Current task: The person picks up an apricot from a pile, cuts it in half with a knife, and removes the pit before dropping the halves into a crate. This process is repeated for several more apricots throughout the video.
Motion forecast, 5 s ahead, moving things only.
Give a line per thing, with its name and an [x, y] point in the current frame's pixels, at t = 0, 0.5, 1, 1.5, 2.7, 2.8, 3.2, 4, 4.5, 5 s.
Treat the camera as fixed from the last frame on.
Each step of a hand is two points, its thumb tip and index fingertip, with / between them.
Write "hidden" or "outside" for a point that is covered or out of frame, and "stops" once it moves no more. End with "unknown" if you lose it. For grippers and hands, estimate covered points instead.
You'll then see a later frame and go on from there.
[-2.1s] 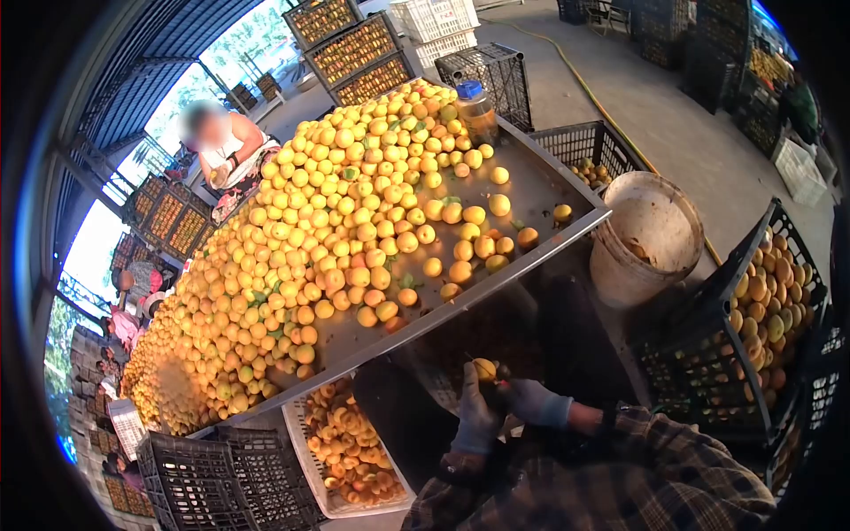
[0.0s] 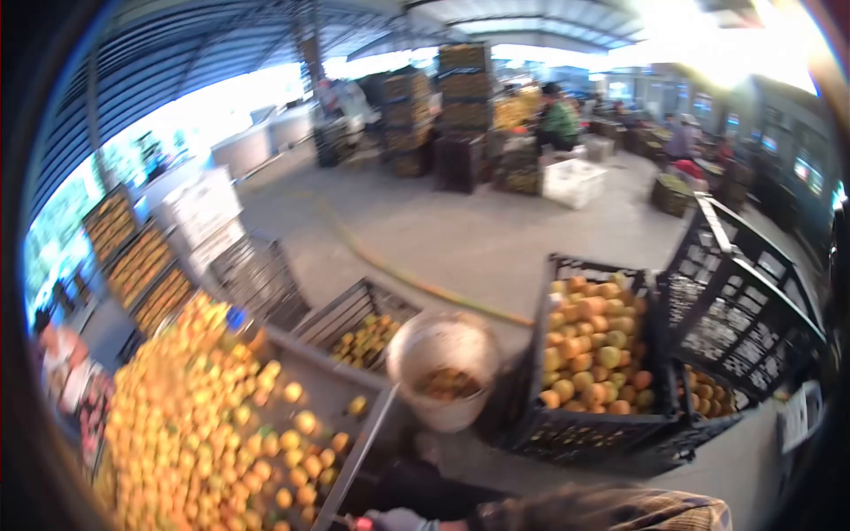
curved knife with red handle: hidden outside [372, 503] [380, 519] outside outside outside outside outside outside

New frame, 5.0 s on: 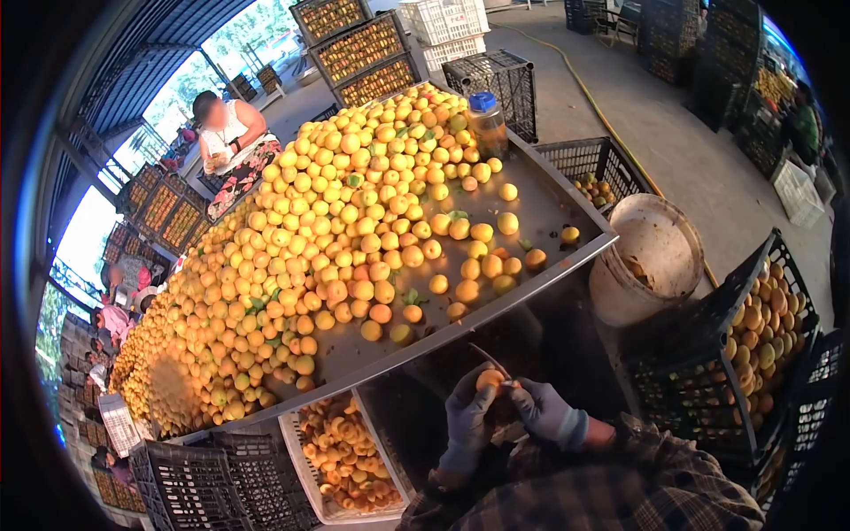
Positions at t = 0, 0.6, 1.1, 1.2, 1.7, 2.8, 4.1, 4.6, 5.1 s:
curved knife with red handle: [506, 376] [516, 378] [512, 398] [507, 399] [509, 393] [510, 398] [512, 400] [515, 404] [513, 389]
red-blushed apricot: [490, 381] [492, 380] [487, 384] [484, 386] [482, 384] [491, 383] [488, 385] [481, 385] [516, 400]
left hand: [491, 385]/[490, 367] [493, 388]/[496, 368] [479, 395]/[482, 371] [478, 394]/[480, 372] [475, 390]/[484, 373] [485, 389]/[505, 378] [476, 387]/[496, 381] [469, 387]/[490, 380] [510, 401]/[526, 398]
right hand: [516, 390]/[505, 391] [519, 396]/[514, 394] [512, 409]/[512, 408] [508, 410]/[507, 416] [510, 402]/[512, 400] [508, 407]/[511, 411] [513, 409]/[518, 414] [518, 421]/[523, 411] [515, 420]/[519, 385]

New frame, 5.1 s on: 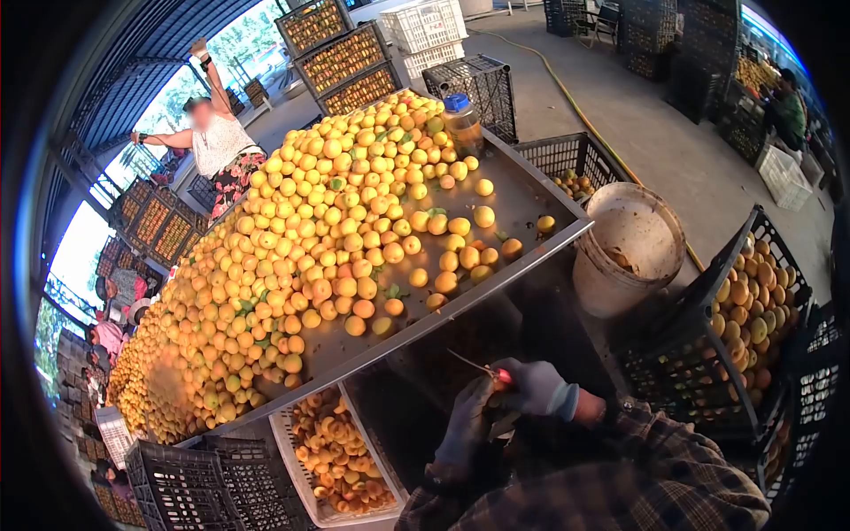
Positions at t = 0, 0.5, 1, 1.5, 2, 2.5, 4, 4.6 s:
curved knife with red handle: [491, 372] [531, 337] [510, 356] [488, 384] [527, 330] [453, 333] [484, 377] [490, 386]
red-blushed apricot: [497, 384] [491, 378] [482, 382] [496, 406] [474, 398] hidden hidden hidden
yellow apricot with leaf: [355, 325] [355, 325] [355, 325] [355, 325] [355, 325] [355, 325] [461, 366] [459, 376]
left hand: [488, 383]/[505, 380] [465, 378]/[492, 369] [459, 374]/[486, 360] [481, 384]/[504, 380] [451, 379]/[488, 381] [314, 426]/[300, 415] [450, 364]/[471, 349] [444, 375]/[469, 358]
right hand: [495, 402]/[498, 368] [522, 355]/[505, 355] [501, 369]/[491, 354] [504, 399]/[498, 377] [515, 353]/[507, 348] [459, 355]/[453, 342] [496, 387]/[490, 392] [503, 395]/[488, 409]

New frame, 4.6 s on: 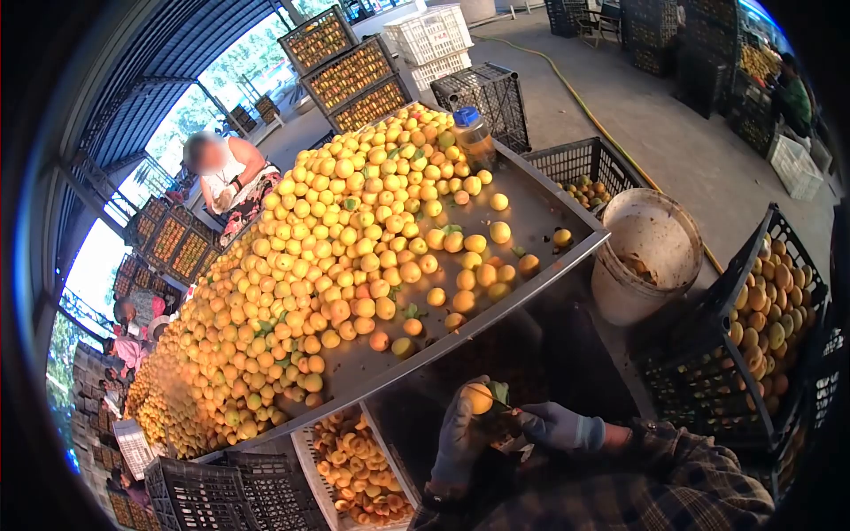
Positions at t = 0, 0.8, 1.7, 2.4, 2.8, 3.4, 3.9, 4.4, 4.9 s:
curved knife with red handle: [507, 408] [514, 403] [510, 394] [513, 394] [509, 396] [504, 401] [500, 399] [491, 410] [478, 403]
yellow apricot with leaf: [477, 398] [491, 392] [496, 387] [501, 388] [501, 388] [494, 391] [504, 406] hidden hidden
left hand: [461, 399]/[486, 380] [481, 396]/[500, 382] [482, 386]/[503, 377] [494, 387]/[507, 381] [487, 386]/[508, 383] [478, 394]/[504, 388] [485, 396]/[506, 391] [479, 397]/[503, 392] [467, 400]/[488, 393]
right hand: [520, 416]/[506, 428] [514, 415]/[510, 426] [511, 400]/[509, 416] [512, 404]/[513, 418] [509, 405]/[509, 418] [504, 416]/[507, 413] [512, 424]/[507, 387] [502, 426]/[493, 384] [482, 416]/[484, 392]

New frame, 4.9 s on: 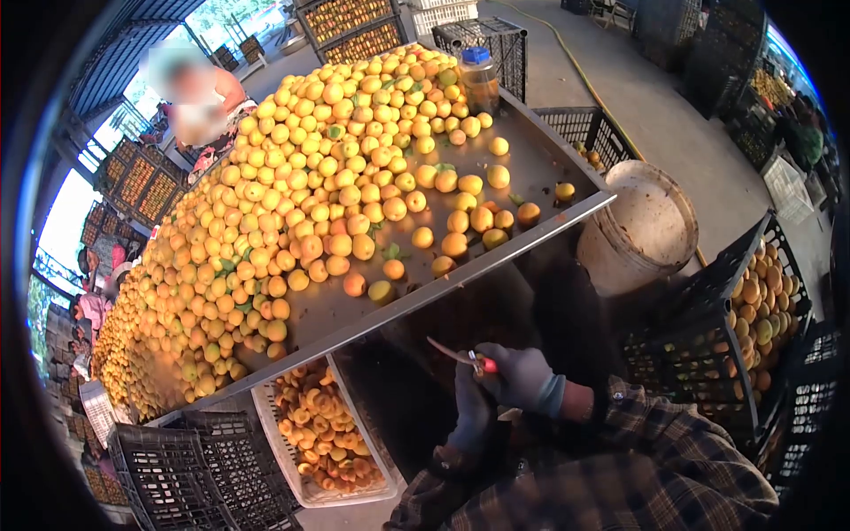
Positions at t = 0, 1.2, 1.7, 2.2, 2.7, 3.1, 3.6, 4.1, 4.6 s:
curved knife with red handle: [474, 361] [512, 341] [523, 284] [544, 298] [548, 313] [541, 303] [536, 302] [541, 303] [555, 320]
yellow apricot with leaf: hidden [502, 367] [467, 372] [498, 385] [496, 379] [495, 375] [501, 368] [526, 370] hidden
left hand: [458, 357]/[481, 350] [485, 371]/[492, 355] [447, 371]/[472, 352] [479, 371]/[508, 360] [510, 376]/[495, 367] [523, 378]/[497, 360] [525, 370]/[505, 353] [523, 364]/[527, 357] [503, 363]/[503, 359]
right hand: [478, 377]/[481, 349] [502, 378]/[502, 351] [514, 309]/[498, 317] [511, 323]/[494, 323] [515, 313]/[508, 339] [517, 307]/[507, 329] [510, 307]/[503, 325] [515, 313]/[520, 327] [524, 320]/[524, 340]

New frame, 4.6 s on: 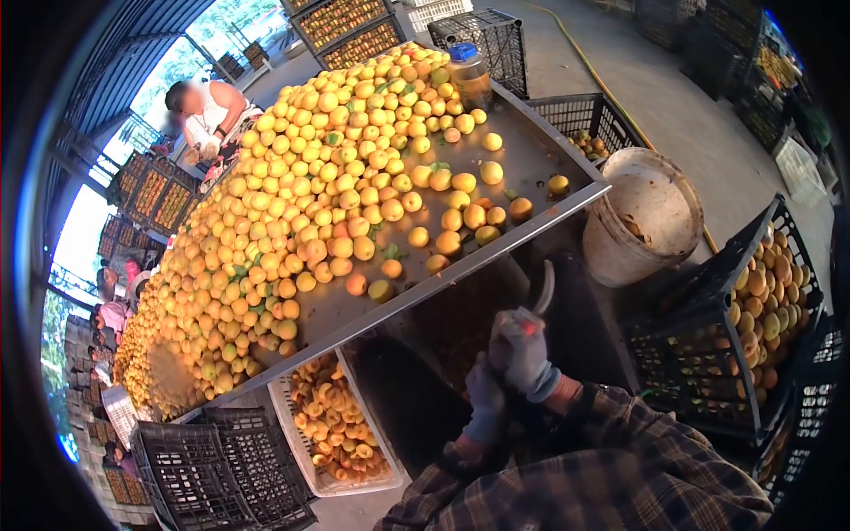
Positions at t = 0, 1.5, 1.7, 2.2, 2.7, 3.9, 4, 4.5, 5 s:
curved knife with red handle: [534, 317] [544, 324] [523, 332] [539, 347] [559, 306] [474, 357] [469, 359] [418, 352] [363, 293]
yellow apricot with leaf: hidden [492, 380] [491, 377] [489, 369] [488, 361] [467, 371] [465, 369] [377, 374] hidden
greenish-yellow apricot: [380, 289] [380, 289] [380, 289] [380, 289] [380, 289] [380, 289] [380, 289] [380, 289] [408, 310]
left hand: [495, 357]/[496, 353] [496, 374]/[503, 362] [495, 380]/[497, 370] [488, 364]/[498, 354] [484, 361]/[502, 343] [451, 359]/[472, 352] [453, 356]/[469, 352] [354, 372]/[383, 360] [309, 391]/[316, 376]
right hand: [502, 318]/[502, 337] [514, 321]/[510, 347] [497, 339]/[493, 362] [504, 341]/[499, 355] [529, 306]/[519, 325] [476, 363]/[464, 345] [470, 362]/[461, 349] [413, 372]/[415, 354] [365, 306]/[377, 287]

